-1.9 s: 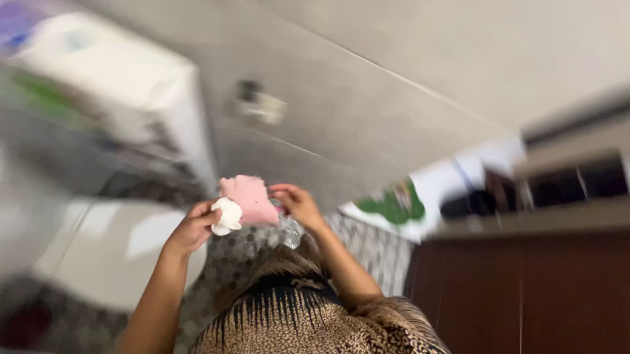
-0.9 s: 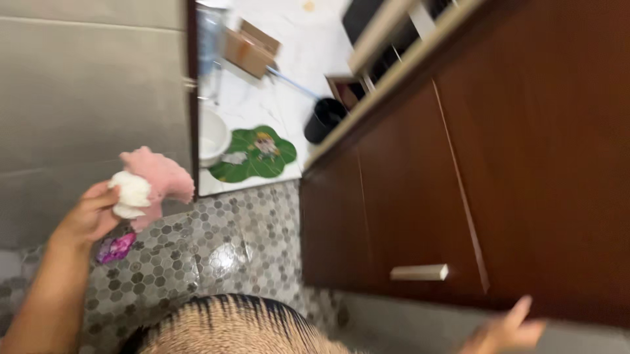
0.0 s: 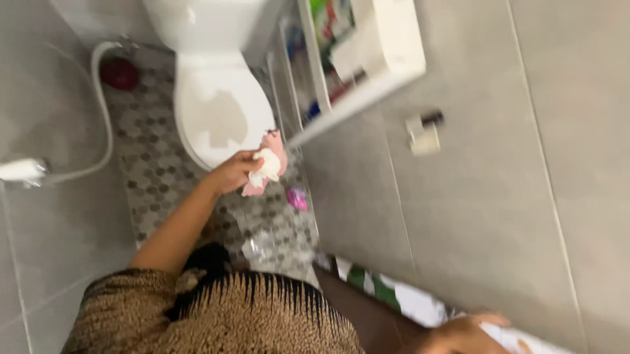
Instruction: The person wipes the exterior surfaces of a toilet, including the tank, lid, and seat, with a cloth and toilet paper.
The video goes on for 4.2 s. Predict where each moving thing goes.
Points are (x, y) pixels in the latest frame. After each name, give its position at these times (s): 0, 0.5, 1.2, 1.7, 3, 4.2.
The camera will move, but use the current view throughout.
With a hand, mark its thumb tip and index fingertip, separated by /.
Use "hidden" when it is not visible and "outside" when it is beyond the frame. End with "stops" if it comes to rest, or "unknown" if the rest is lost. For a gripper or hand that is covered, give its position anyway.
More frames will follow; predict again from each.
pink cloth: (275, 154) (249, 71) outside outside (156, 41) (174, 96)
wad of white toilet paper: (264, 166) (244, 109) (193, 87) (197, 85) (160, 137) (160, 131)
left hand: (263, 160)/(273, 160) (243, 111)/(251, 103) (193, 81)/(197, 77) (197, 80)/(201, 76) (158, 136)/(162, 129) (156, 129)/(156, 120)
right hand: (483, 237)/(509, 252) (272, 69)/(261, 73) outside outside (165, 60)/(162, 49) (182, 116)/(179, 110)

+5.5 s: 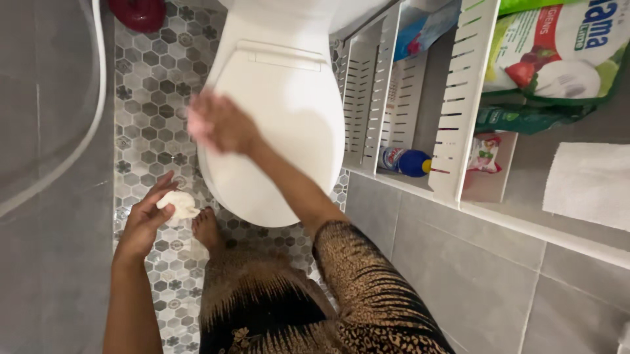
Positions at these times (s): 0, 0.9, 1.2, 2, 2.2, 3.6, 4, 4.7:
pink cloth: (201, 118) (318, 169) (274, 135) (309, 131) (279, 207) (410, 71) outside (289, 19)
wad of white toilet paper: (178, 206) (206, 220) (211, 233) (258, 225) (259, 222) hidden outside (120, 159)
white toilet lid: (274, 136) (274, 136) (274, 136) (274, 136) (269, 132) hidden (330, 4) (330, 4)
left hand: (175, 206)/(177, 187) (203, 221)/(205, 201) (208, 234)/(206, 210) (254, 225)/(255, 213) (253, 222)/(256, 214) unknown
right hand: (200, 129)/(188, 103) (316, 168)/(339, 153) (265, 147)/(275, 122) (299, 149)/(312, 118) (275, 212)/(270, 192) (401, 84)/(395, 68) outside (296, 31)/(297, 8)

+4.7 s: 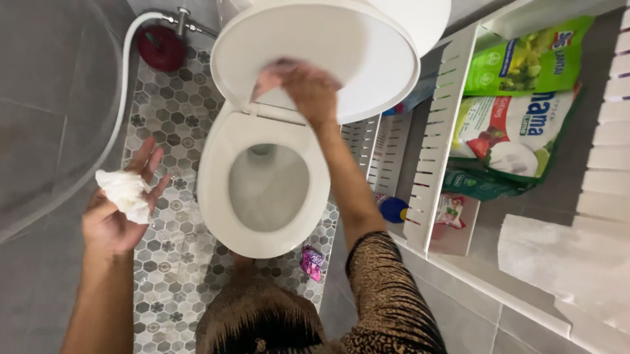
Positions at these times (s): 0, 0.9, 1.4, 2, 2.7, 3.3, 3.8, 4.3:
pink cloth: (287, 76) (291, 100) (330, 121) (245, 132) (215, 229) (314, 191) (254, 138) (299, 219)
wad of white toilet paper: (125, 194) (96, 245) (79, 266) (96, 283) (112, 315) (104, 319) (145, 303) (255, 257)
left hand: (116, 198)/(136, 170) (96, 248)/(100, 225) (79, 273)/(85, 251) (98, 289)/(99, 269) (109, 322)/(111, 295) (99, 328)/(105, 290) (143, 312)/(143, 285) (248, 257)/(248, 246)
right hand: (293, 86)/(295, 68) (275, 64)/(289, 58) (333, 109)/(338, 106) (256, 139)/(245, 124) (228, 224)/(213, 219) (305, 196)/(302, 183) (231, 153)/(238, 142) (300, 226)/(291, 212)

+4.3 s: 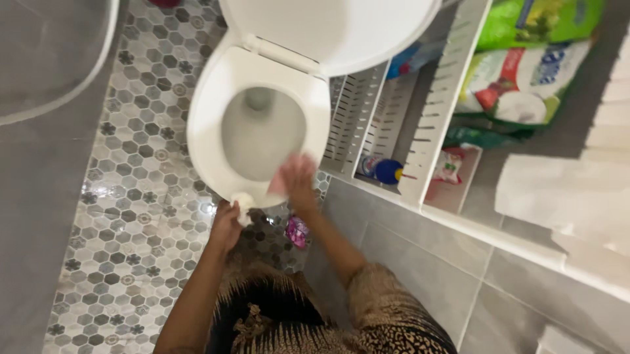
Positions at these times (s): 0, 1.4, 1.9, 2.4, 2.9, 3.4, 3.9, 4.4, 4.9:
pink cloth: (291, 174) (369, 65) outside outside outside (229, 9) outside (235, 53) (316, 87)
wad of white toilet paper: (242, 206) hidden outside (85, 136) (20, 171) (33, 173) (98, 147) (128, 157) (207, 182)
white toilet seat: (260, 130) hidden outside stops
right hand: (292, 181)/(283, 166) (369, 71)/(371, 64) outside outside (244, 19)/(242, 4) (241, 27)/(240, 18) outside (255, 67)/(254, 62) (316, 101)/(317, 89)

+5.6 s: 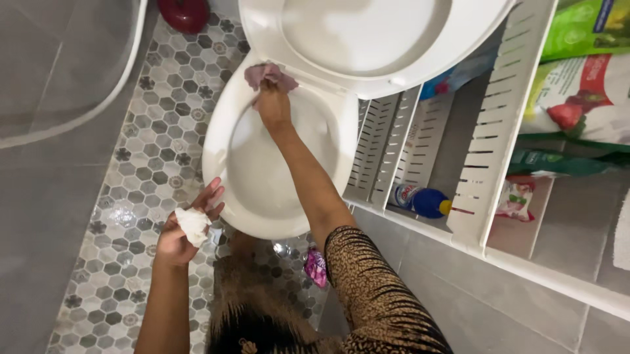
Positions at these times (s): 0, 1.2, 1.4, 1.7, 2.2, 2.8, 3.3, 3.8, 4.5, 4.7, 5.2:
pink cloth: (269, 78) (359, 181) (359, 116) (348, 127) (242, 230) (304, 207) (205, 173) (377, 200) (436, 138) (366, 228) (314, 192)
wad of white toilet paper: (193, 226) (175, 299) (190, 285) (193, 269) (197, 290) (144, 341) outside (96, 350) outside (11, 331) outside
white toilet lid: (364, 29) (364, 29) (364, 29) (364, 29) (364, 29) (364, 29) (364, 29) (364, 29) (318, 53) (308, 131) (278, 147)
white toilet seat: (369, 34) (369, 34) (369, 34) (369, 34) (369, 34) (369, 34) (369, 34) (369, 34) (324, 64) (304, 152) hidden
left hand: (189, 225)/(200, 211) (174, 303)/(187, 278) (182, 290)/(200, 257) (188, 274)/(203, 248) (190, 297)/(202, 269) (139, 342)/(145, 318) outside/(117, 332) (89, 353)/(112, 312) outside outside/(30, 291) outside/(89, 344)
right hand: (259, 98)/(260, 78) (350, 180)/(345, 187) (359, 112)/(356, 112) (337, 134)/(349, 119) (260, 219)/(256, 214) (289, 219)/(288, 202) (201, 210)/(203, 200) (348, 196)/(353, 190) (426, 91)/(421, 72) (359, 221)/(355, 198) (287, 252)/(286, 234)

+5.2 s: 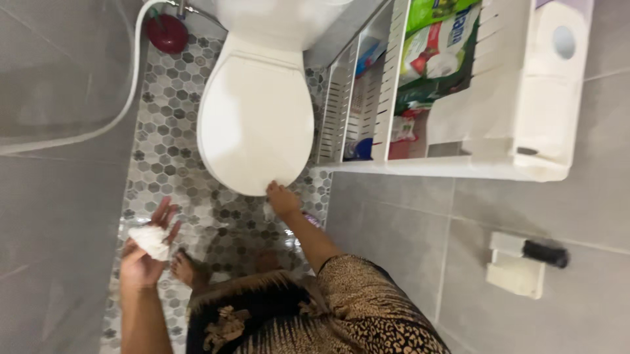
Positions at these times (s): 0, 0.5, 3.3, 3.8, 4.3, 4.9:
pink cloth: (274, 142) (250, 133) hidden (237, 173) (234, 159) (230, 144)
wad of white toilet paper: (150, 241) (100, 220) hidden hidden (91, 211) (115, 195)
white toilet lid: (256, 125) (252, 156) stops
left hand: (144, 245)/(150, 220) (93, 223)/(107, 209) unknown
right hand: (272, 198)/(270, 185) (254, 116)/(246, 120) (287, 140)/(283, 130) (242, 164)/(244, 152) (220, 148)/(225, 134) (237, 157)/(225, 148)

